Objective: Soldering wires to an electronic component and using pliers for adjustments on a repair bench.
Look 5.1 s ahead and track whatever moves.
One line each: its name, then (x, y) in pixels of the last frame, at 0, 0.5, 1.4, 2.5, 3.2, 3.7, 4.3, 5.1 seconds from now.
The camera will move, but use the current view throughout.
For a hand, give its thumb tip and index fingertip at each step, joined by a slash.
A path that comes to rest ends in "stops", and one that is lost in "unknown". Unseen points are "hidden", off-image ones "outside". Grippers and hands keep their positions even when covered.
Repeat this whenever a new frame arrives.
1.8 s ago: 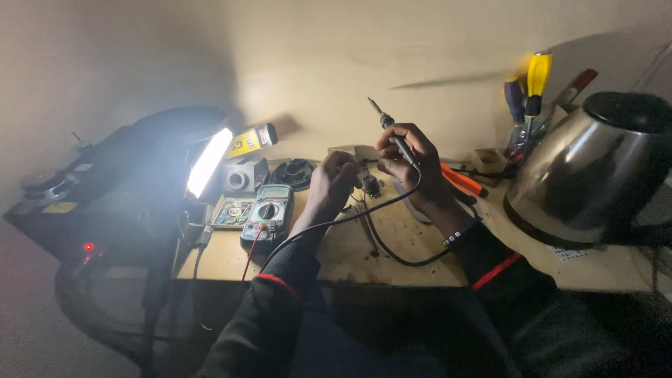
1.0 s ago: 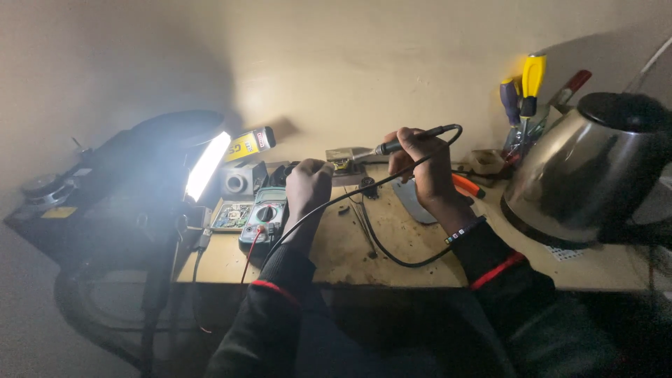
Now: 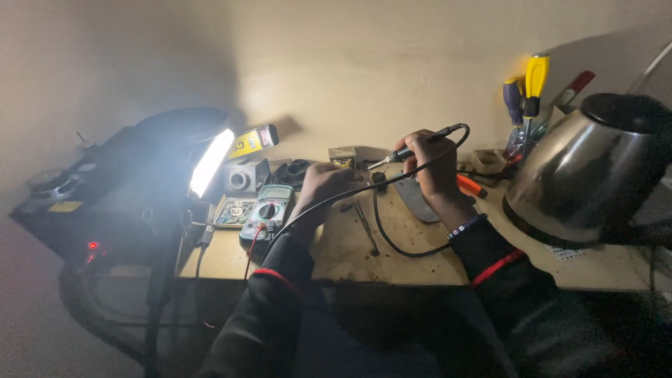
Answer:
right hand: (406, 136)/(396, 147) (402, 140)/(390, 147) (398, 145)/(388, 151) (397, 154)/(387, 157) (391, 157)/(382, 158) stops

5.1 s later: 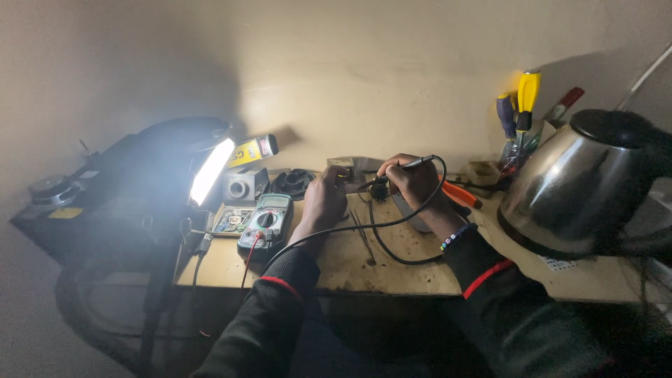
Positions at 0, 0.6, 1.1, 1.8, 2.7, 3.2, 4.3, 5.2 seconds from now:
left hand: (341, 185)/(346, 173) (342, 185)/(340, 174) (343, 187)/(343, 181) (342, 185)/(346, 178) (345, 184)/(348, 179) (344, 185)/(346, 178) (345, 184)/(346, 177) (378, 204)/(375, 198)

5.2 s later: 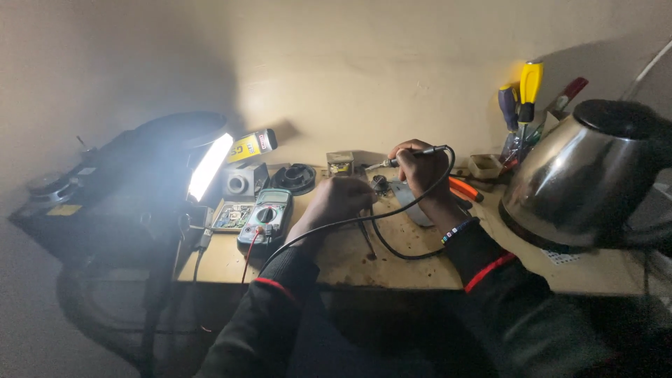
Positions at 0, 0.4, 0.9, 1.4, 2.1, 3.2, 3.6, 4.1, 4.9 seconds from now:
left hand: (378, 198)/(376, 193) (376, 215)/(374, 212) (346, 167)/(347, 164) (350, 176)/(352, 167) (354, 174)/(355, 163) (355, 176)/(357, 170) stops

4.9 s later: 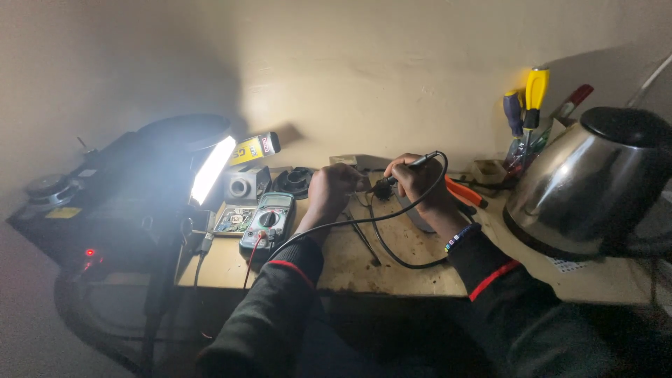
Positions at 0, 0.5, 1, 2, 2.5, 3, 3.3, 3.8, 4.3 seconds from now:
soldering iron: (403, 171) (404, 171) (404, 172) (404, 172) (408, 165) (406, 158) (406, 154) (398, 157) (392, 160)
left hand: (356, 184)/(359, 177) (358, 182)/(357, 171) (355, 175)/(352, 168) (366, 198)/(358, 199) (361, 188)/(358, 186) (365, 178)/(360, 176) (363, 179)/(363, 175) (366, 183)/(367, 179) (370, 186)/(371, 177)
right hand: (393, 170)/(385, 174) (393, 171)/(386, 175) (393, 172)/(386, 175) (393, 171)/(386, 176) (403, 161)/(393, 164) (405, 151)/(394, 151) (404, 149)/(395, 146) (389, 157)/(383, 148) (379, 162)/(371, 153)

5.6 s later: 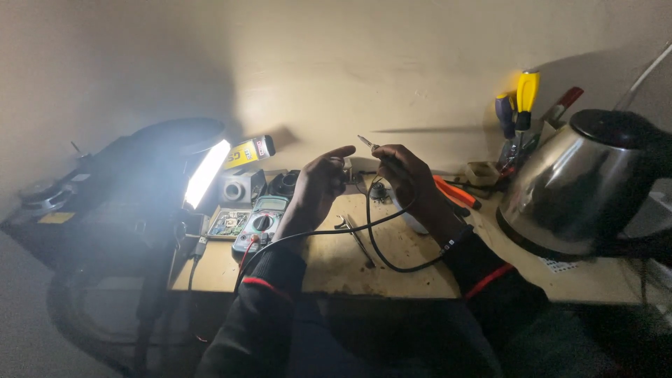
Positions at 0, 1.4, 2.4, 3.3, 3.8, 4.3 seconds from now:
soldering iron: (390, 160) (389, 159) (388, 162) (388, 162) (389, 159) (412, 152)
left hand: (341, 165)/(353, 150) (340, 155)/(342, 150) (340, 168)/(342, 166) (372, 179)/(370, 183) (364, 174)/(366, 181) (347, 172)/(350, 174)
right hand: (379, 166)/(372, 151) (380, 164)/(372, 149) (380, 168)/(372, 154) (380, 170)/(375, 156) (382, 163)/(376, 151) (404, 151)/(397, 150)

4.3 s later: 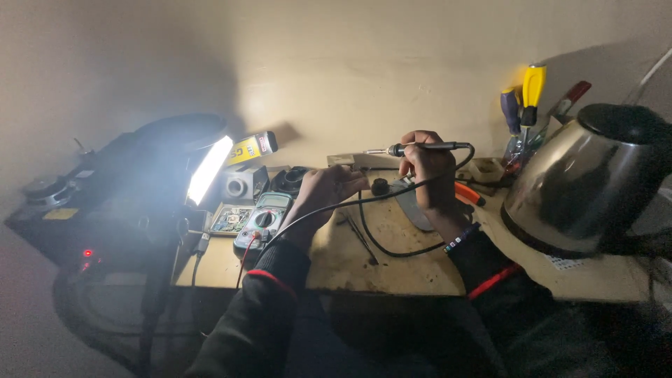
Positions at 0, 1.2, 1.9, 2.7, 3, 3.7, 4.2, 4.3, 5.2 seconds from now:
soldering iron: (415, 148) (402, 162) (398, 165) (397, 166) (398, 167) (397, 166) (398, 166) (398, 166) (406, 161)
right hand: (407, 147)/(400, 147) (391, 164)/(383, 163) (387, 171)/(381, 163) (389, 172)/(379, 165) (388, 172)/(380, 165) (389, 173)/(380, 165) (389, 173)/(380, 165) (389, 172)/(379, 165) (392, 163)/(385, 156)

